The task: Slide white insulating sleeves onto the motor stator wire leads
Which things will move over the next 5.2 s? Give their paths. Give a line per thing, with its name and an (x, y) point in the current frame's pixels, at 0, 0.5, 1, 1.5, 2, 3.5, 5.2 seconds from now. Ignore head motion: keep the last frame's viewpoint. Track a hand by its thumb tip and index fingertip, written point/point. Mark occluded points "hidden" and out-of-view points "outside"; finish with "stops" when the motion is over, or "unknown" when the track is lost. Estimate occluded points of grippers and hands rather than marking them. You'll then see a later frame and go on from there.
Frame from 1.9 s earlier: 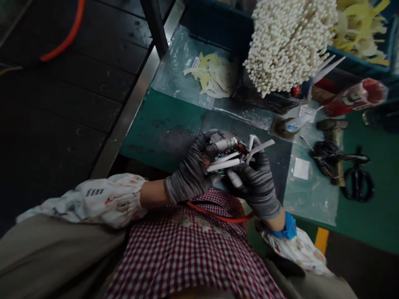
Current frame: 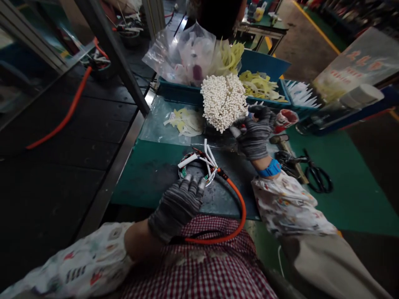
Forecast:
motor stator with orange cable: (196, 169) (197, 170) (199, 170) (193, 169) (197, 171) (199, 177) (195, 170)
thin white cable tie: hidden (221, 184) (214, 193) (199, 161) hidden hidden (212, 158)
left hand: (193, 189)/(201, 180) (192, 188)/(201, 180) (206, 188)/(203, 181) (204, 183)/(204, 179) (206, 185)/(203, 181) (187, 189)/(192, 185) (193, 187)/(194, 183)
right hand: (229, 125)/(237, 124) (249, 169)/(252, 168) (224, 211)/(216, 203) (197, 171)/(198, 174) (209, 176)/(205, 174) (199, 154)/(199, 139) (209, 206)/(203, 202)

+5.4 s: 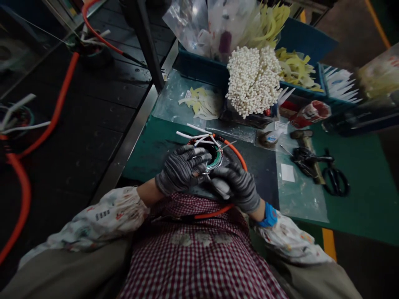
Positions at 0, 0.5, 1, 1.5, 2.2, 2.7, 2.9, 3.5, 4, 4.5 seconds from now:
motor stator with orange cable: (206, 155) (204, 155) (204, 155) (205, 156) (204, 155) (201, 154) (202, 157) (206, 167) (207, 170) (218, 169)
small glue bottle: (272, 137) (272, 137) (272, 137) (272, 137) (272, 137) (276, 134) (271, 133) (216, 190) (219, 191) (236, 183)
thin white cable tie: (228, 144) (229, 144) (231, 144) (234, 141) (229, 144) (229, 159) (229, 165) (229, 186) (235, 193) hidden
thin white cable tie: (209, 177) (217, 188) (208, 174) (211, 173) hidden hidden hidden (209, 199) (212, 203) (221, 196)
left hand: (205, 173)/(208, 165) (206, 173)/(205, 166) (207, 173)/(206, 166) (207, 172)/(207, 167) (204, 168)/(207, 168) (179, 155)/(181, 144) unknown
right hand: (214, 176)/(211, 171) (207, 158)/(209, 161) (209, 155)/(205, 155) (210, 161)/(210, 158) (205, 165)/(203, 169) (275, 139)/(283, 137) (268, 133)/(273, 132) (211, 196)/(212, 183) (212, 193)/(206, 184) (228, 187)/(225, 180)

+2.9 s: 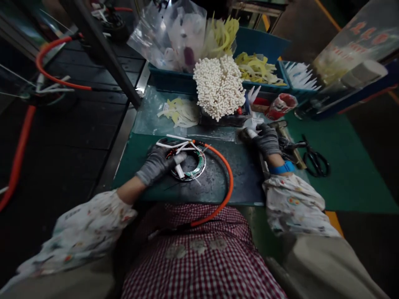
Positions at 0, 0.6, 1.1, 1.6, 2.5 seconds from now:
motor stator with orange cable: (188, 164) (191, 174) (190, 177) (203, 174) (211, 160)
small glue bottle: (251, 130) (206, 194) (203, 195) (221, 184) (232, 168)
thin white cable tie: (211, 168) (214, 189) (218, 195) hidden hidden
thin white cable tie: hidden (197, 205) (197, 209) (207, 200) (221, 189)
right hand: (247, 131)/(252, 129) (202, 202)/(201, 188) (199, 199)/(192, 191) (214, 190)/(211, 183) (225, 171)/(226, 167)

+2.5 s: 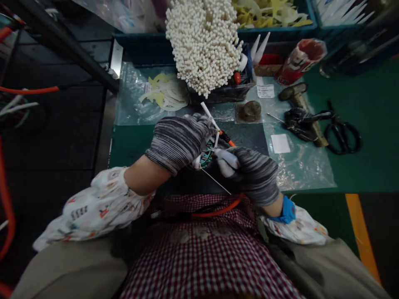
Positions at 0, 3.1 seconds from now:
motor stator with orange cable: (204, 148) outside
small glue bottle: (226, 158) (249, 120)
left hand: (208, 128)/(202, 129) outside
right hand: (220, 160)/(223, 154) (201, 157)/(190, 157)

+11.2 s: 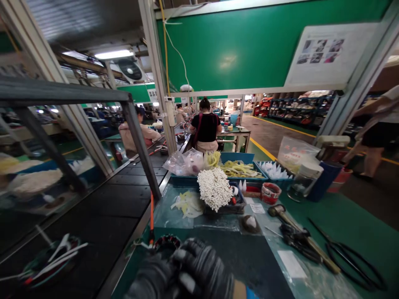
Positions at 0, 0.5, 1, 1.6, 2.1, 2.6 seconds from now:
motor stator with orange cable: (167, 248) (173, 257) (189, 249) (194, 261) (186, 269) (187, 264)
right hand: (178, 282)/(173, 256) (153, 298)/(158, 254) (207, 245)/(197, 235) (204, 290)/(200, 263) (196, 278)/(195, 274) outside

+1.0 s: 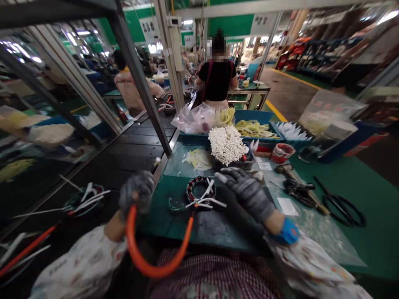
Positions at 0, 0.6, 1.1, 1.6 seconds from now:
motor stator with orange cable: (200, 191) (203, 199) (197, 204) (199, 201)
left hand: (167, 209)/(164, 208) (196, 208)/(201, 202) (188, 212)/(187, 212) (199, 209)/(202, 199)
right hand: (216, 189)/(207, 182) (212, 216)/(209, 201) (205, 210)/(204, 207) (220, 223)/(216, 222)

